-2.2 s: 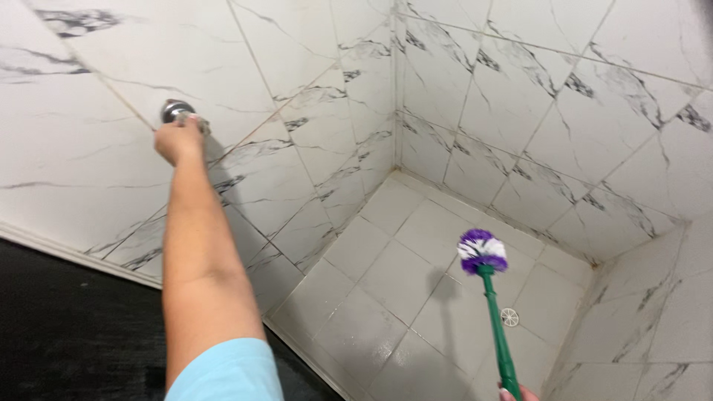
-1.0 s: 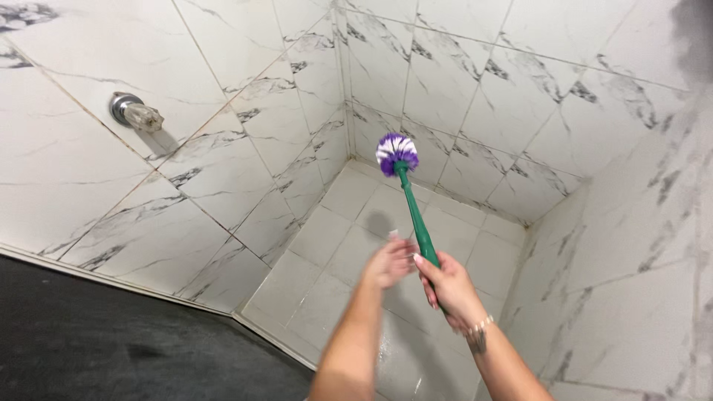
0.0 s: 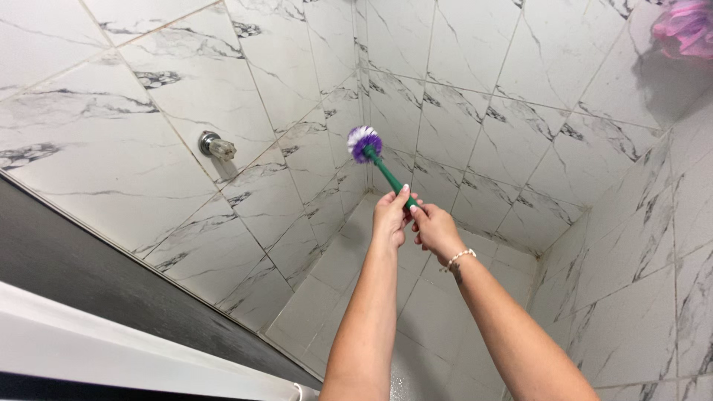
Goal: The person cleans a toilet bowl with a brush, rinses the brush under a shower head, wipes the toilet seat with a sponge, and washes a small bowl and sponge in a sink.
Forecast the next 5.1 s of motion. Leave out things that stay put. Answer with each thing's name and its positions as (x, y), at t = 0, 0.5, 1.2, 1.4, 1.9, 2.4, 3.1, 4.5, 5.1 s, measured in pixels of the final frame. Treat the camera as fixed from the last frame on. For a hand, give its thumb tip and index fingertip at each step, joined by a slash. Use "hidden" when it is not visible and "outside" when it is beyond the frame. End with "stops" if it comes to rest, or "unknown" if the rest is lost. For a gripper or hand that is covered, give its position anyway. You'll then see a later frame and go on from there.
green toilet brush with purple and white bristles: (384, 170) (381, 153) (392, 154) (391, 158) (386, 156) (392, 153) (392, 149) (390, 154) (396, 152)
left hand: (404, 187)/(409, 192) (396, 180)/(403, 177) (402, 188)/(412, 184) (403, 190)/(414, 186) (410, 187)/(413, 187) (407, 190)/(417, 184) (402, 186)/(415, 180) (419, 190)/(423, 191) (412, 193)/(420, 187)
right hand: (413, 208)/(412, 219) (413, 199)/(414, 214) (424, 202)/(414, 221) (427, 203)/(415, 223) (414, 211)/(414, 225) (424, 202)/(414, 222) (422, 200)/(415, 218) (421, 211)/(427, 222) (434, 207)/(424, 228)

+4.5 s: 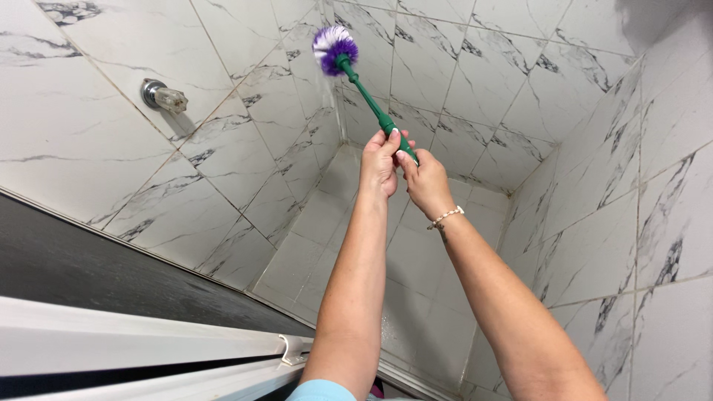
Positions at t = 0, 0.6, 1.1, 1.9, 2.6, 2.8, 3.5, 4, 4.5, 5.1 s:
green toilet brush with purple and white bristles: (362, 90) (369, 87) (372, 83) (363, 99) (365, 97) (376, 100) (385, 100) (377, 110) (385, 117) (421, 162)
left hand: (396, 130)/(400, 131) (389, 134)/(397, 127) (397, 131)/(401, 128) (392, 130)/(396, 126) (402, 140)/(402, 137) (403, 154)/(401, 147) (165, 124)/(170, 143) (172, 81)/(168, 92) (152, 101)/(162, 102) (159, 96)/(167, 98)
right hand: (399, 152)/(406, 163) (412, 146)/(403, 169) (405, 155)/(400, 171) (402, 153)/(403, 168) (403, 164)/(407, 174) (399, 169)/(404, 178) (413, 160)/(402, 173) (400, 163)/(389, 173) (412, 173)/(395, 175) (426, 209)/(419, 212)

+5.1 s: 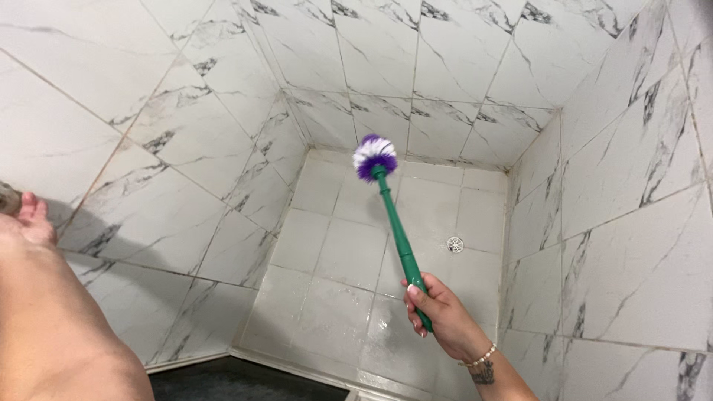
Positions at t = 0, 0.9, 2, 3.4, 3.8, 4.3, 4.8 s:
green toilet brush with purple and white bristles: (391, 212) (416, 223) (502, 275) outside outside outside (207, 393)
left hand: outside (186, 232)/(196, 238) (487, 329)/(491, 336) outside outside outside outside
right hand: (410, 288)/(402, 289) (425, 278)/(429, 292) (509, 329)/(501, 344) outside outside outside outside

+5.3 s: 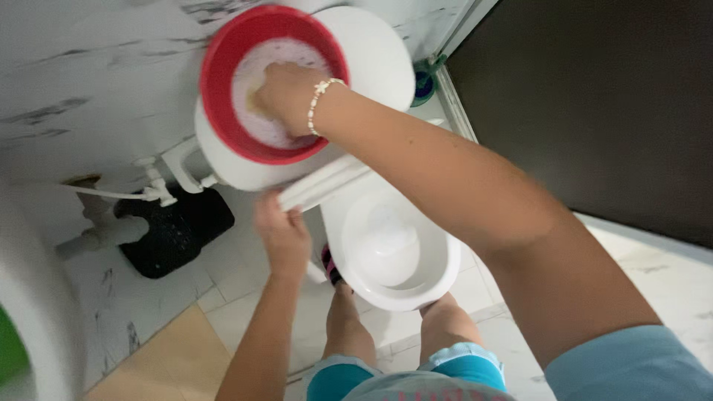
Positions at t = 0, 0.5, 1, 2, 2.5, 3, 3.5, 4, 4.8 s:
white toilet seat with lid: (340, 176) (378, 251) (387, 237) (381, 232) stops
yellow sponge: (263, 100) (290, 70) hidden hidden hidden hidden hidden (426, 149) (273, 104)
left hand: (299, 207)/(280, 192) (372, 332)/(385, 315) (383, 319)/(402, 304) (345, 233)/(314, 208) (345, 235)/(314, 208) (346, 233)/(315, 209) (346, 235)/(315, 208) (333, 238)/(308, 217) (272, 223)/(273, 212)
right hand: (284, 115)/(271, 106) (270, 94)/(275, 87) (273, 95)/(291, 97) (334, 189)/(332, 175) (335, 186)/(334, 174) (328, 188)/(328, 178) (348, 170)/(350, 163) (417, 150)/(418, 146) (343, 139)/(339, 127)

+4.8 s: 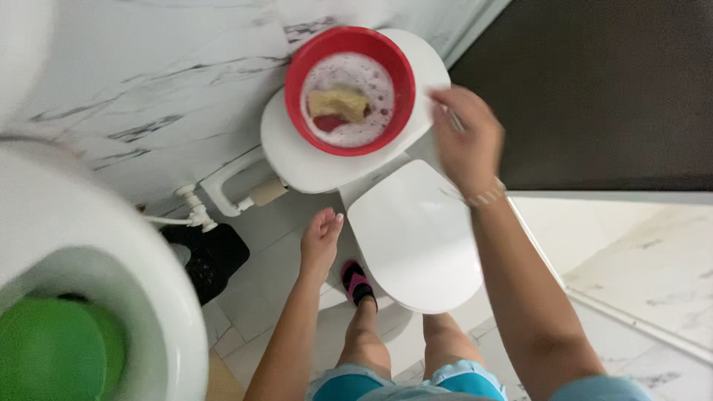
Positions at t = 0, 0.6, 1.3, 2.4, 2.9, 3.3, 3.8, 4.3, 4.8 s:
white toilet seat with lid: (417, 236) (417, 231) (427, 238) (385, 175) (390, 168) stops
red plastic bowl: (350, 91) (350, 91) (350, 91) (355, 87) (582, 84) (655, 256) (572, 281) (579, 273) (589, 249)
left hand: (340, 219)/(333, 213) (382, 260)/(372, 267) (377, 266)/(383, 275) (325, 227)/(333, 232) (359, 138)/(360, 113) (353, 132)/(358, 110) (353, 141)/(362, 113) (356, 151)/(352, 126) (353, 269)/(343, 253)
right hand: (436, 111)/(434, 100) (484, 257)/(490, 258) (506, 249)/(501, 254) (408, 92)/(406, 81) (624, 128)/(624, 96) (667, 304)/(672, 286) (588, 317)/(592, 302) (598, 308)/(601, 291) (611, 284)/(612, 266)

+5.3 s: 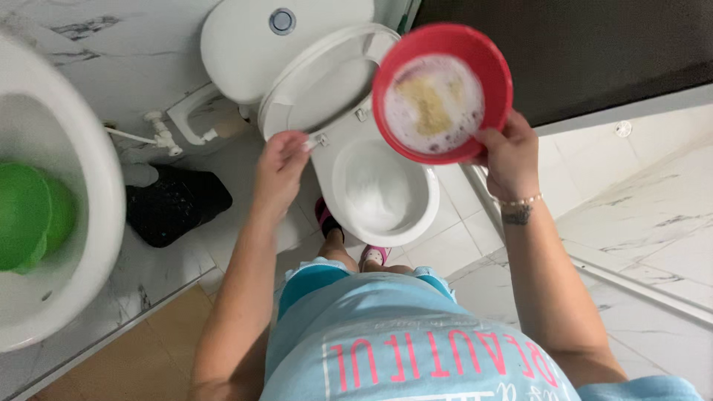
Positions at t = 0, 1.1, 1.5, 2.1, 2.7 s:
yellow sponge: (423, 105) (423, 105) (423, 105) (249, 22) outside
red plastic bowl: (442, 94) outside outside stops
left hand: (305, 146)/(301, 133) outside outside outside outside
right hand: (479, 131)/(480, 109) outside (283, 9)/outside (267, 15)/(284, 9) outside

